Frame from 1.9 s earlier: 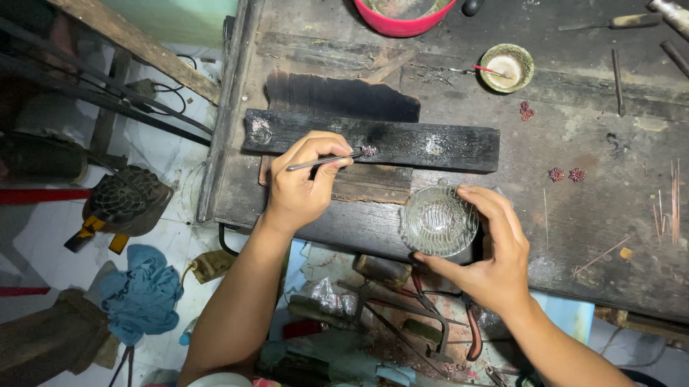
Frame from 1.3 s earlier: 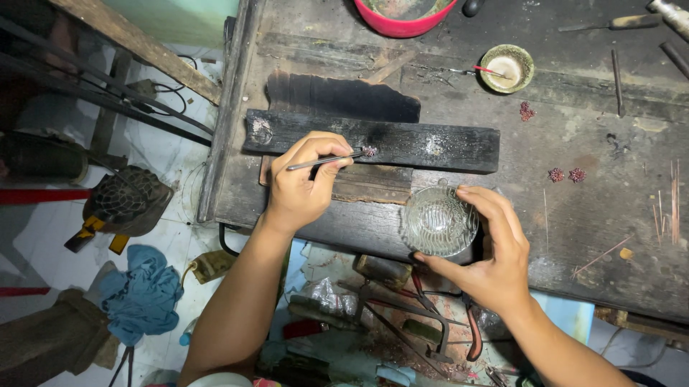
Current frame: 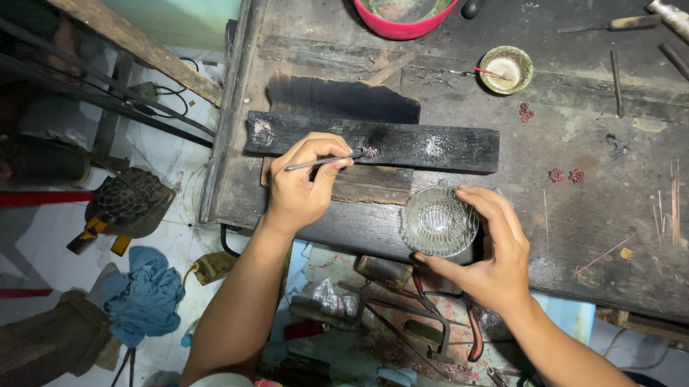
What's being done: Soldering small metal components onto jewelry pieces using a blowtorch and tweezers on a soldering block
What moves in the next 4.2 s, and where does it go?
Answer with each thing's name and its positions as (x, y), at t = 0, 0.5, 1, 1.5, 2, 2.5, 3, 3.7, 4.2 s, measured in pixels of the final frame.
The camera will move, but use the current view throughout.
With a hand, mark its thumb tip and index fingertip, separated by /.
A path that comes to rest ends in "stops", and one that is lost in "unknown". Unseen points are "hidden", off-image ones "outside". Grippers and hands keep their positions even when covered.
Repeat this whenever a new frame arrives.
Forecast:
metal tweezers: (324, 161) (318, 163) (382, 235) (381, 228) (371, 232) stops
round cut-glass dish: (438, 220) (440, 221) (475, 228) (516, 215) stops
light blue tool drawer: (420, 322) (420, 322) (420, 322) (420, 322) (409, 321) (411, 303) (410, 290) (416, 284) (418, 276)
left hand: (342, 153)/(343, 157) (340, 157)/(338, 158) (392, 240)/(397, 235) (375, 241)/(378, 231) outside (358, 361)/(362, 354) (360, 320)/(358, 309) (320, 309)/(312, 293) (213, 131)/(220, 131)
right hand: (422, 251)/(459, 196) (421, 252)/(464, 199) (456, 270)/(499, 194) (490, 255)/(559, 196) outside outside/(386, 371) (375, 332)/(376, 314) (382, 322)/(385, 300) (393, 324)/(392, 307)

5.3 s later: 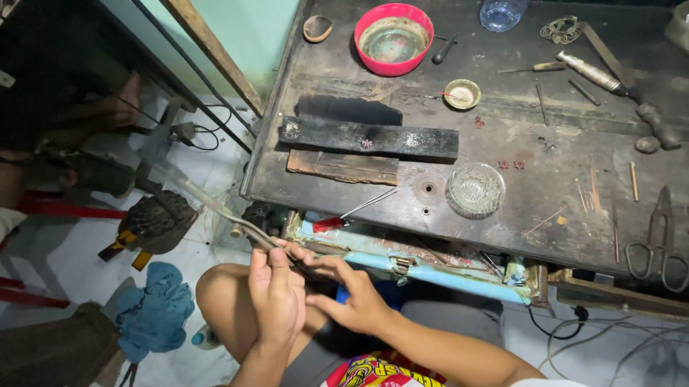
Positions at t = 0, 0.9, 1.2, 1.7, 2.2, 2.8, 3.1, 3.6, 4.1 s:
metal tweezers: (369, 202) (369, 202) (369, 202) (369, 202) (369, 202) (369, 202) (369, 202) (369, 202) (394, 215)
bent-neck blowtorch: (224, 212) (410, 218) (414, 220) (399, 222) (390, 223) (370, 214) (340, 205) stops
red lighter: (328, 225) (334, 226) (326, 216) (377, 198) (352, 215) (332, 244) (345, 228) stops
left hand: (278, 251)/(284, 248) (332, 230)/(328, 233) (328, 225)/(333, 219) (373, 170)/(380, 208) (343, 195)/(362, 220) (343, 245)/(330, 235) (336, 253)/(334, 234) (341, 244)/(339, 236) (335, 243)/(330, 237)
right hand: (307, 302)/(310, 264) (396, 270)/(383, 259) (408, 287)/(420, 253) (390, 290)/(408, 250) (378, 290)/(398, 248) (358, 275)/(376, 232) (340, 268)/(356, 219) (356, 225)/(352, 198) (387, 230)/(394, 218)

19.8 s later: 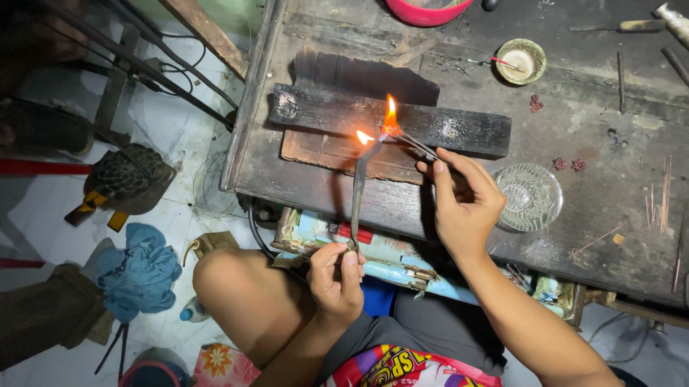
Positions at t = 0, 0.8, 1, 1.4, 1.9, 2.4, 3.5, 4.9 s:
bent-neck blowtorch: (356, 205) (356, 206) (356, 206) (356, 205) (355, 202) (356, 202) (355, 201) (284, 190)
left hand: (349, 256)/(345, 248) (349, 257)/(346, 249) (348, 256)/(346, 249) (348, 257)/(346, 247) (347, 255)/(343, 246) (348, 254)/(343, 245) (347, 253)/(343, 246) (287, 241)/(319, 266)

